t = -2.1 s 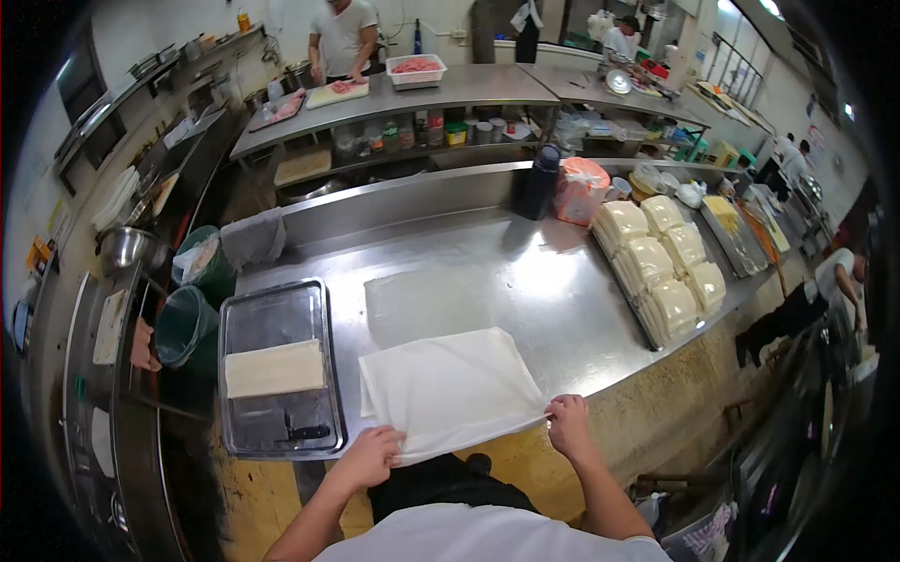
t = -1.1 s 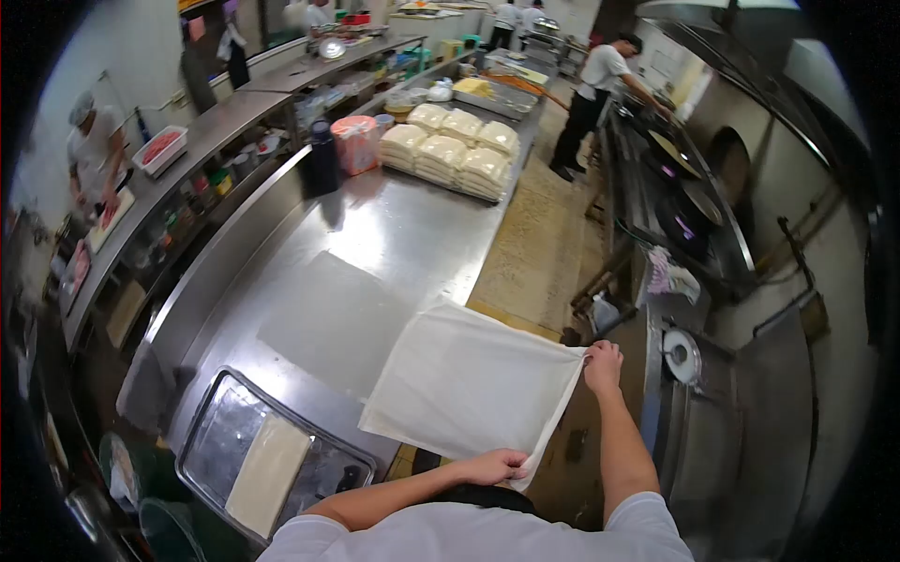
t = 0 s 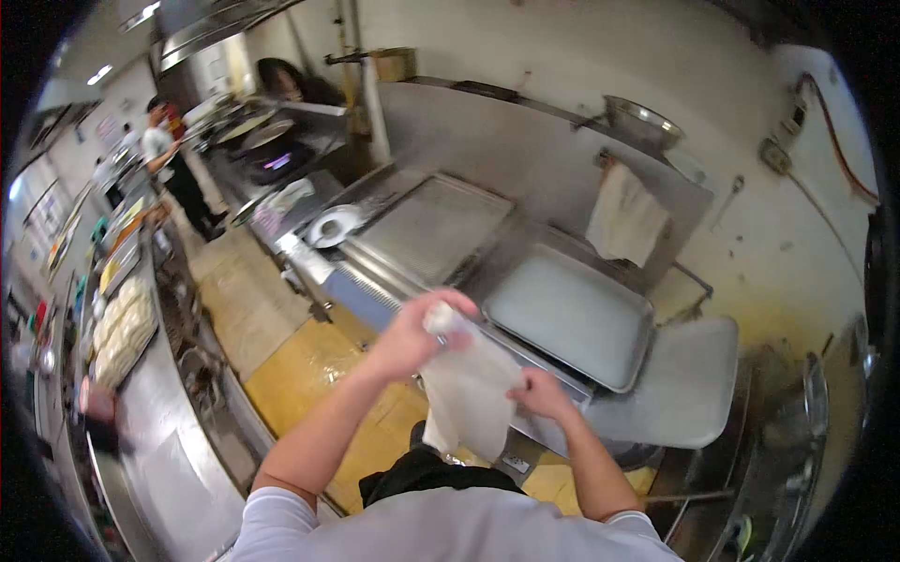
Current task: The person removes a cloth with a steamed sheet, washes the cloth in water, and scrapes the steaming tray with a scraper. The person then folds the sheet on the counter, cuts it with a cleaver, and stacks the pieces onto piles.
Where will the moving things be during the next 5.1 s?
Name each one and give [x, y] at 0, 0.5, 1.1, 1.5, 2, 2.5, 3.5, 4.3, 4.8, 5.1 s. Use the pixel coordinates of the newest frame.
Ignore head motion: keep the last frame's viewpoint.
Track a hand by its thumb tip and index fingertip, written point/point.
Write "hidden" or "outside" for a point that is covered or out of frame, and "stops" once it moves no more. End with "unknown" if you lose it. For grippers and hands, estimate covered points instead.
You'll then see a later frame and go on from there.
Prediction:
white steaming cloth: [468, 386] [550, 227] [548, 275] [558, 275] [552, 281] [569, 272] [580, 258] [567, 259] [570, 262] [556, 246]
cloth-draped swivel faucet: [630, 204] [630, 204] [630, 204] [630, 204] [595, 180] [600, 174] stops
left hand: [467, 342]/[469, 313] [492, 170]/[492, 153] [511, 292]/[508, 287] [512, 293]/[512, 288] [521, 299]/[516, 299] [584, 228]/[587, 225] [568, 218]/[579, 212] [540, 198]/[548, 192] [554, 208]/[563, 205] [524, 168]/[530, 165]
right hand: [511, 394]/[515, 388] [640, 287]/[643, 285] [568, 321]/[571, 305] [652, 231]/[659, 224] [584, 220]/[595, 204] [578, 242]/[572, 234] [597, 252]/[594, 246] [612, 282]/[609, 281] [603, 265]/[602, 261] [614, 286]/[609, 282]

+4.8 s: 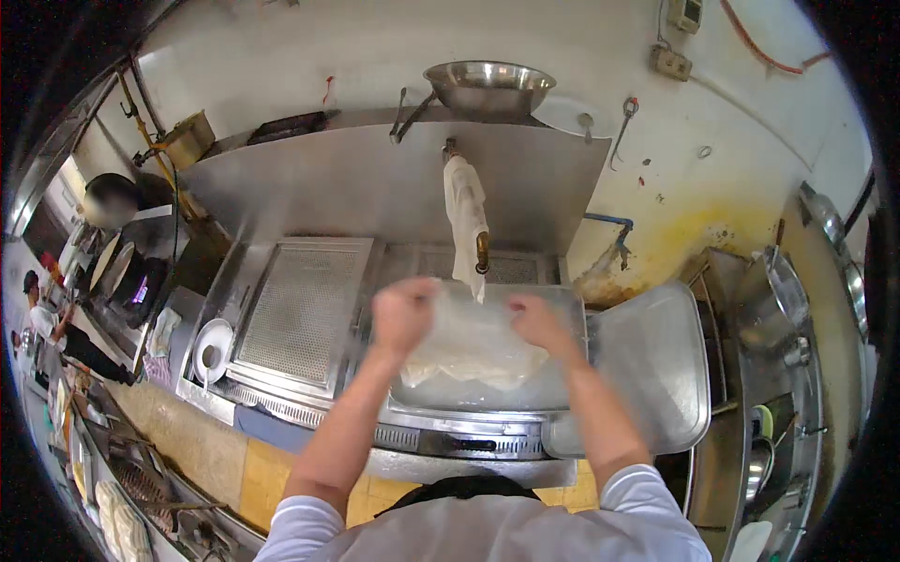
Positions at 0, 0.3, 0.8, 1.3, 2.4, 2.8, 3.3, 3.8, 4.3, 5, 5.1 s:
white steaming cloth: [471, 344] [446, 330] [440, 335] [454, 336] [467, 350] [455, 355] [461, 361] [436, 334] [440, 338] [455, 357] [458, 360]
left hand: [420, 296]/[430, 285] [352, 268]/[360, 258] [338, 273]/[347, 260] [377, 286]/[385, 273] [480, 293]/[482, 284] [451, 290]/[463, 276] [488, 298]/[485, 290] [384, 262]/[387, 253] [389, 277]/[397, 259] [416, 317]/[407, 310] [473, 317]/[470, 306]
right hand: [516, 312]/[512, 305] [537, 319]/[529, 314] [545, 334]/[540, 324] [531, 327]/[527, 319] [487, 288]/[478, 283] [479, 317]/[476, 319] [531, 334]/[533, 322] [505, 343]/[504, 341] [530, 340]/[527, 337] [504, 309]/[502, 312] [486, 308]/[484, 308]

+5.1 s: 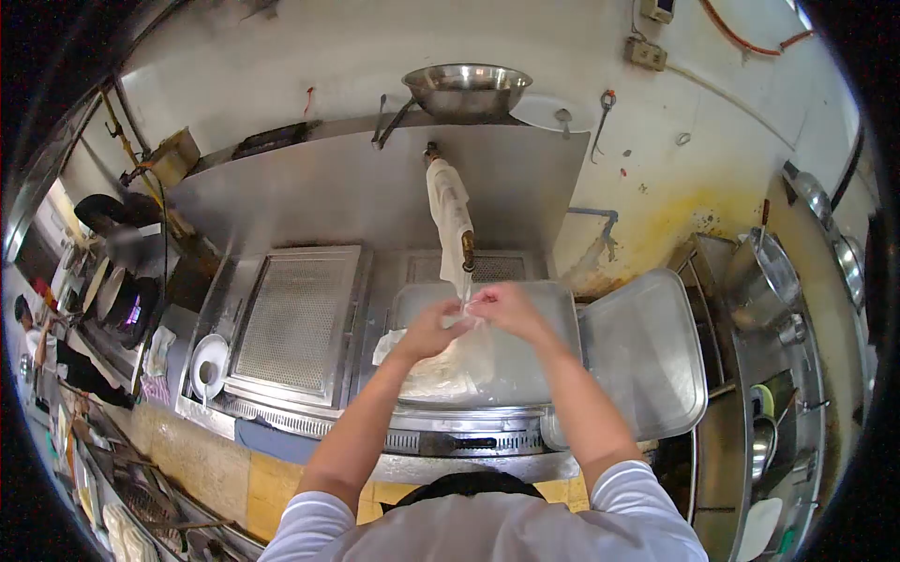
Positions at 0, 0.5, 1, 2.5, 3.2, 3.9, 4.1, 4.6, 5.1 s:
white steaming cloth: [453, 362] [448, 368] [460, 343] [456, 364] [460, 353] [450, 338] [462, 358] [458, 368] [439, 353]
left hand: [465, 320]/[461, 309] [454, 294]/[462, 285] [415, 279]/[417, 272] [439, 303]/[450, 290] [428, 326]/[410, 306] [397, 285]/[410, 271] [439, 299]/[442, 292] [441, 313]/[450, 300] [412, 292]/[421, 280]
right hand: [477, 310]/[475, 310] [455, 311]/[446, 309] [541, 333]/[539, 323] [457, 308]/[449, 303] [493, 300]/[494, 302] [510, 338]/[506, 334] [476, 310]/[468, 298] [457, 317]/[449, 308] [462, 323]/[460, 321]

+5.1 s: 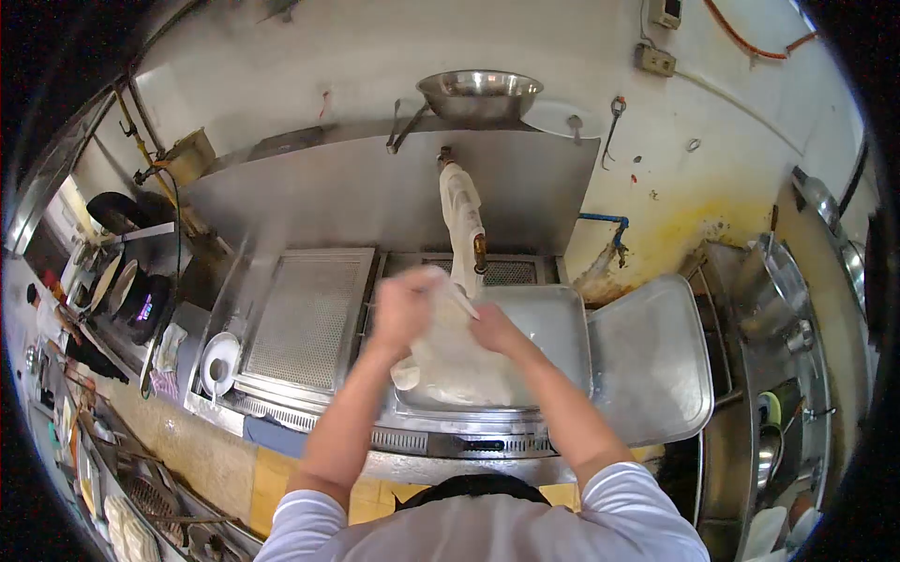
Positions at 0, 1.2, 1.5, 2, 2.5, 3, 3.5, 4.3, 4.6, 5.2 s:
white steaming cloth: [450, 351] [476, 342] [469, 365] [462, 345] [445, 326] [469, 349] [472, 323] [462, 320] [472, 321] [484, 347]
left hand: [426, 290]/[435, 278] [447, 307]/[453, 310] [471, 305]/[484, 302] [451, 301]/[463, 305] [433, 320]/[450, 314] [474, 322]/[479, 329] [419, 299]/[439, 302] [447, 299]/[446, 290] [429, 306]/[433, 305] [475, 317]/[485, 319]
right hand: [474, 322]/[471, 320] [501, 317]/[501, 312] [450, 304]/[455, 315] [463, 297]/[447, 313] [429, 324]/[433, 330] [455, 304]/[469, 317] [511, 297]/[506, 298] [471, 326]/[480, 316] [495, 321]/[494, 311] [480, 302]/[484, 310]

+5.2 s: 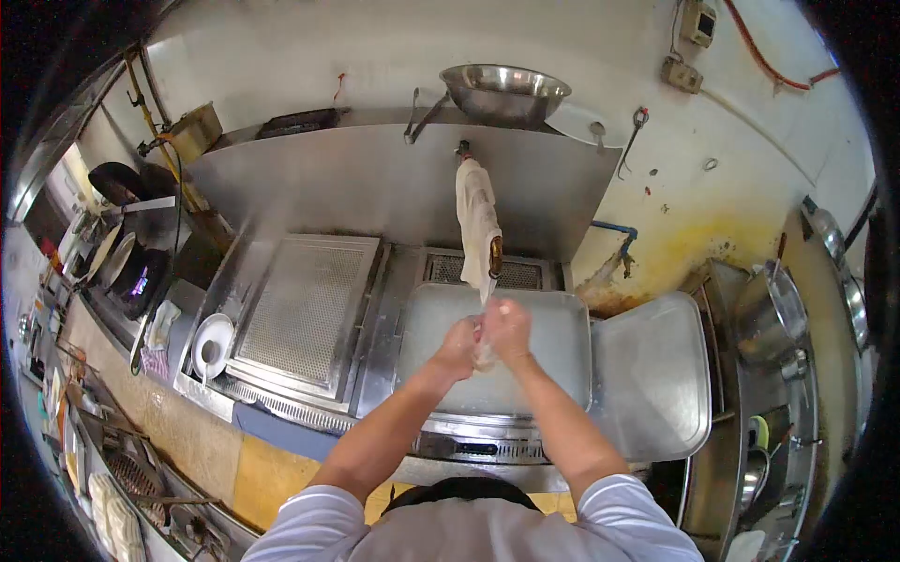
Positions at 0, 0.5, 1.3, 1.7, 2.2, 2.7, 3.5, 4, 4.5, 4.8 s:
white steaming cloth: [484, 348] [457, 220] [521, 206] stops
cloth-draped swivel faucet: [480, 209] [480, 209] [523, 180] stops
black-handled metal scraper: [458, 448] [458, 448] [458, 448] [458, 448] [451, 454] [454, 448] [360, 448] [328, 372] [335, 263] [322, 250]
blue rag: [285, 430] [285, 430] [285, 430] [285, 430] [285, 430] [285, 430] [251, 442] [243, 417] [203, 361] [190, 331]
left hand: [481, 320]/[490, 322] [426, 237]/[429, 238] [442, 402]/[439, 392] [433, 425]/[431, 417] [433, 449]/[428, 445] [396, 468]/[393, 464] [291, 446]/[283, 444] [258, 415]/[260, 416] [247, 376]/[254, 374] [234, 359]/[241, 358]
right hand: [487, 304]/[490, 312] [491, 213]/[513, 198] [554, 221]/[563, 196] [484, 411]/[487, 401] [467, 459]/[468, 455] [484, 451]/[482, 445] [378, 474]/[384, 460] [340, 393]/[348, 380] [339, 264]/[347, 258] [327, 250]/[335, 244]

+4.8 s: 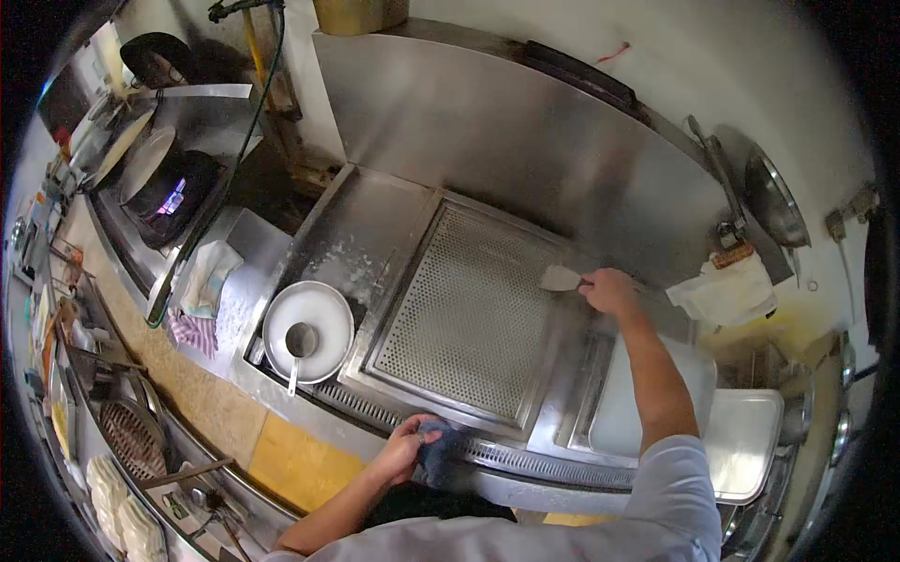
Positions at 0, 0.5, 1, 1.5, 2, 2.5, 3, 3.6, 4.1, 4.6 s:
black-handled metal scraper: [567, 280] [518, 244] [461, 223] [449, 237] [442, 220] [426, 274] [425, 265] [446, 249] [340, 270] [426, 425]
blue rag: [437, 450] [420, 436] [401, 426] [386, 419] [383, 432] [361, 443] [370, 461] [330, 435] [293, 401] [314, 401]
left hand: [439, 432]/[440, 424] [421, 420]/[423, 411] [401, 409]/[402, 400] [386, 406]/[388, 396] [385, 419]/[387, 409] [360, 428]/[363, 420] [368, 448]/[369, 437] [329, 417]/[335, 409] [294, 386]/[304, 377] [311, 395]/[320, 388]
right hand: [585, 288]/[588, 278] [537, 250]/[539, 239] [480, 231]/[485, 225] [472, 248]/[475, 233] [458, 233]/[465, 218] [438, 297]/[449, 285] [425, 285]/[431, 288] [448, 280]/[465, 261] [343, 293]/[360, 281] [437, 450]/[452, 446]

